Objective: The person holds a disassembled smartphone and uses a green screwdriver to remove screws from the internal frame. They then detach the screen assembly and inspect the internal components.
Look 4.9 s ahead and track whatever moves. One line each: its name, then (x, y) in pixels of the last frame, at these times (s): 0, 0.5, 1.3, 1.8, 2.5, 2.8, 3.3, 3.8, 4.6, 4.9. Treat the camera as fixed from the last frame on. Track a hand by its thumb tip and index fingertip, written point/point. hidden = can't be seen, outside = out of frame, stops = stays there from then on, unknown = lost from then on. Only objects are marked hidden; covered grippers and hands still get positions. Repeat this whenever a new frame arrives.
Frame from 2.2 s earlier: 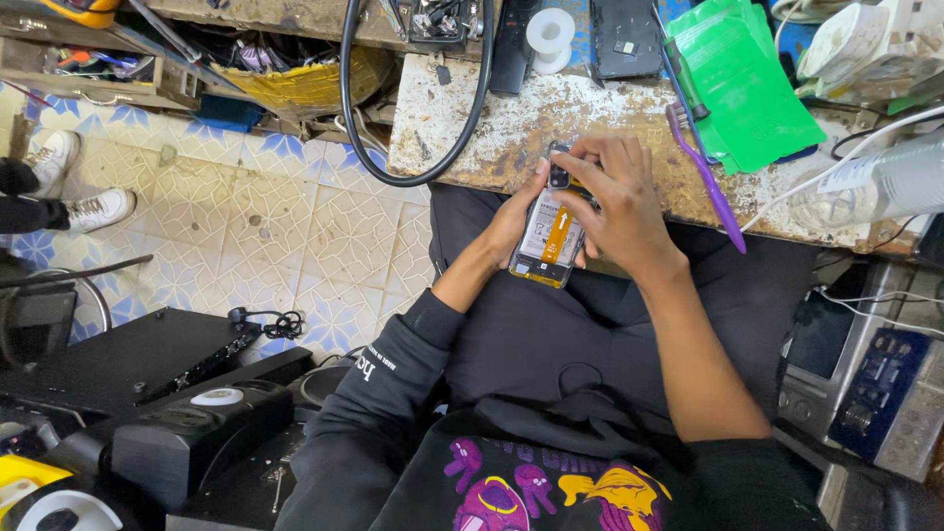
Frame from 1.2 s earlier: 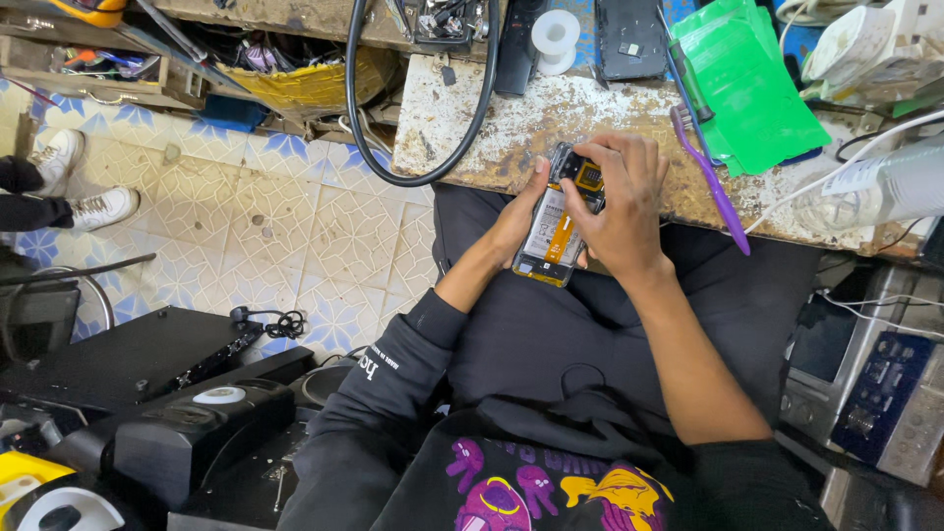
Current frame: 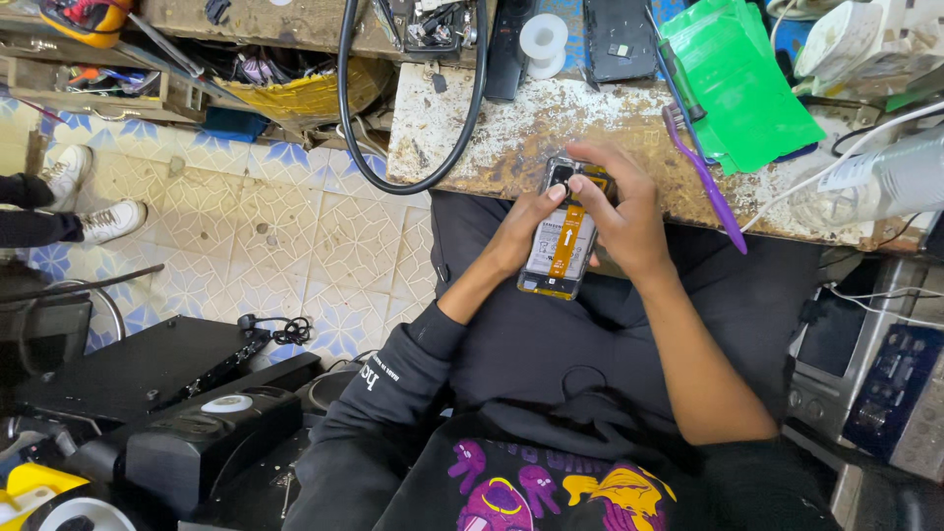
opened smartphone with exposed battery: (563, 230) (571, 240) (570, 242) (552, 215) (544, 216) (526, 204) stops
dark gray phone back cover: (619, 31) (619, 31) (619, 31) (619, 31) (605, 58) (590, 109) (587, 124) stops
green and black screwdriver: (679, 78) (679, 78) (679, 78) (679, 78) (679, 78) (679, 78) (679, 78) (656, 44) (662, 148) (655, 150)
left hand: (577, 208)/(600, 230) (589, 228)/(616, 251) (571, 215)/(583, 236) (532, 180)/(590, 181) (519, 180)/(587, 176) (475, 170)/(558, 154) (458, 165)/(550, 148) (463, 163)/(556, 152) (466, 160)/(562, 147) (467, 158)/(564, 147)
right hand: (574, 183)/(570, 153) (588, 189)/(583, 181) (579, 182)/(569, 173) (615, 109)/(626, 83) (605, 124)/(611, 132) (591, 181)/(595, 181) (634, 157)/(636, 156) (668, 69)/(678, 59) (676, 148)/(682, 137) (670, 148)/(676, 142)

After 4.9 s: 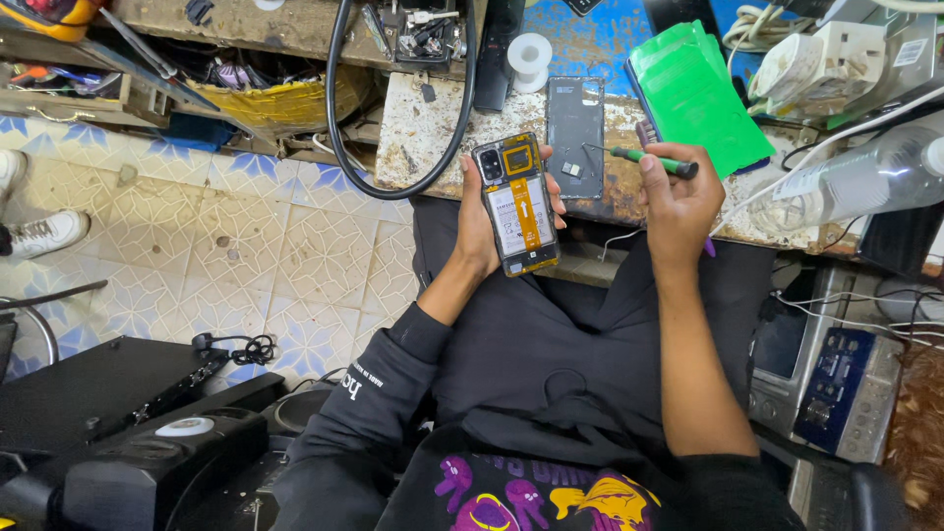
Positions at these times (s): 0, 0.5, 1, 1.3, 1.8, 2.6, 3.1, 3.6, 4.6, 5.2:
green and black screwdriver: (643, 158) (590, 211) (548, 223) (544, 221) (541, 221) (547, 226) (561, 211) (555, 196) (560, 197) (566, 193)
left hand: (462, 165)/(553, 157) (460, 163)/(548, 153) (459, 168)/(544, 150) (460, 167)/(542, 149) (461, 168)/(543, 150) (465, 169)/(542, 147) (473, 166)/(554, 165) (471, 162)/(563, 180) (485, 170)/(544, 142) (487, 166)/(545, 139)
right hand: (650, 160)/(655, 155) (605, 224)/(615, 208) (568, 239)/(569, 228) (561, 239)/(561, 225) (556, 238)/(558, 223) (563, 237)/(562, 230) (567, 223)/(563, 203) (564, 198)/(584, 192) (572, 214)/(578, 197) (579, 194)/(611, 204)

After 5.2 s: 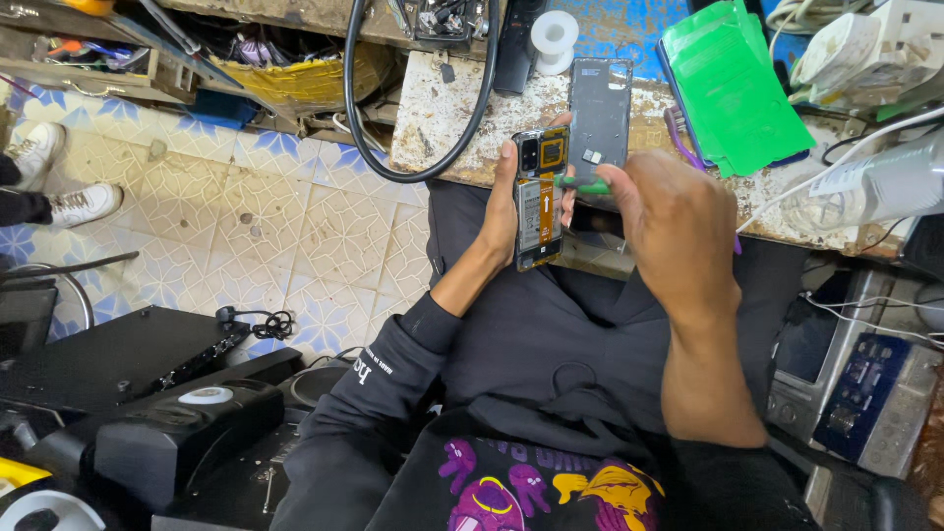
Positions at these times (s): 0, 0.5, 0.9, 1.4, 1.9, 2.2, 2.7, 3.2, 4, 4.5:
green and black screwdriver: (584, 184) (578, 189) (579, 186) (579, 186) (584, 186) (588, 186) (699, 125) (681, 135) (643, 162) (638, 162)
left hand: (505, 153)/(567, 126) (502, 149)/(574, 133) (505, 152)/(570, 127) (503, 154)/(568, 124) (503, 153)/(568, 127) (509, 155)/(570, 125) (475, 147)/(562, 129) stops
right hand: (599, 185)/(632, 197) (592, 195)/(622, 207) (589, 199)/(611, 195) (585, 196)/(618, 196) (582, 203)/(609, 195) (599, 193)/(623, 193) (709, 125)/(718, 127) (690, 126)/(695, 141) (652, 161)/(653, 159) (649, 169)/(647, 168)

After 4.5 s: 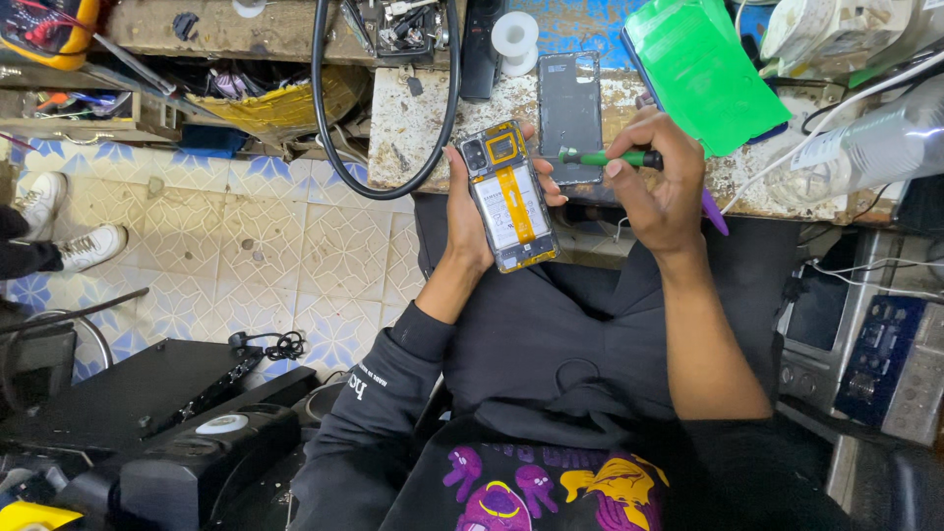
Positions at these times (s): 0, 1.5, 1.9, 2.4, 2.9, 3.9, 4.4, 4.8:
green and black screwdriver: (602, 158) (599, 160) (597, 161) (597, 164) (593, 164) (584, 171) stops
right hand: (612, 164)/(613, 162) (608, 161)/(609, 162) (605, 164)/(608, 165) (603, 170)/(604, 172) (606, 172)/(608, 160) (587, 185)/(583, 169) (596, 180)/(591, 170) (595, 180)/(587, 172)

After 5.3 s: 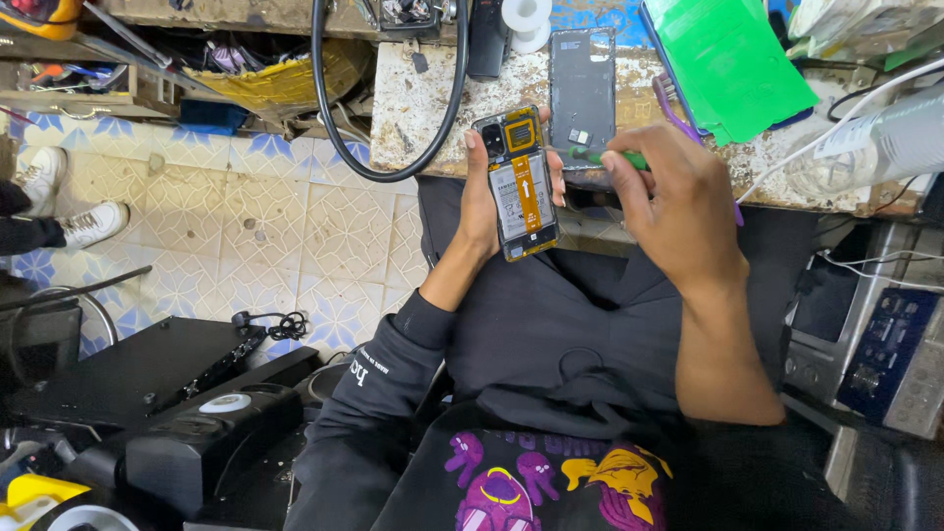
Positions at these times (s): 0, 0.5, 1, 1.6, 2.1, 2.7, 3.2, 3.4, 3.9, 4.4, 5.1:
green and black screwdriver: (603, 156) (603, 159) (606, 155) (609, 159) (604, 160) (600, 161) (602, 160) (607, 156) (602, 161) (608, 153) (649, 127)
left hand: (467, 145)/(549, 119) (466, 146)/(547, 121) (465, 146)/(548, 120) (482, 155)/(552, 121) stops
right hand: (612, 160)/(608, 153) (599, 182)/(607, 166) (605, 169)/(614, 160) (612, 162)/(671, 191) (611, 175)/(620, 158) (599, 157)/(648, 181) (610, 175)/(624, 157) (617, 149)/(667, 178) (611, 179)/(623, 159) (622, 153)/(641, 162) (641, 117)/(661, 127)

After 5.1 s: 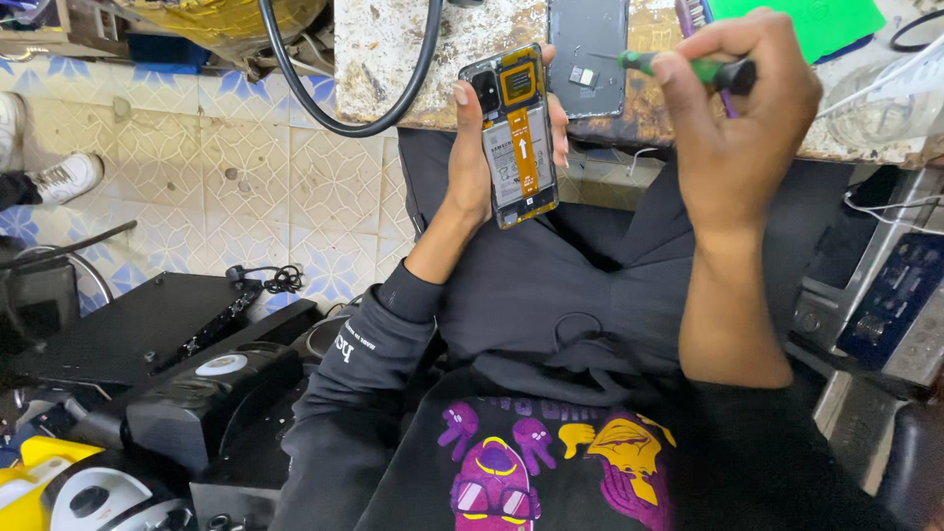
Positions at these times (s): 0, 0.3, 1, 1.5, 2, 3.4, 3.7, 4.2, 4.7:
opened smartphone with exposed battery: (512, 136) (511, 135) (511, 133) (495, 138) (522, 92) (525, 84) (534, 91) (563, 98) (563, 98)
green and black screwdriver: (674, 66) (692, 56) (638, 79) (628, 73) (635, 68) (641, 68) (653, 69) (685, 79) (693, 75)
left hand: (460, 100)/(554, 57) (453, 97)/(554, 60) (459, 83)/(535, 101) (514, 86)/(478, 96) (544, 48)/(491, 36) (536, 43)/(481, 27) (541, 56)/(483, 30) (644, 99)/(663, 93) (647, 99)/(659, 103)
right hand: (665, 53)/(689, 67) (705, 23)/(718, 59) (618, 95)/(631, 81) (622, 94)/(631, 78) (625, 87)/(638, 76) (629, 85)/(642, 78) (639, 81)/(657, 80) (655, 87)/(666, 91) (651, 84)/(660, 91)

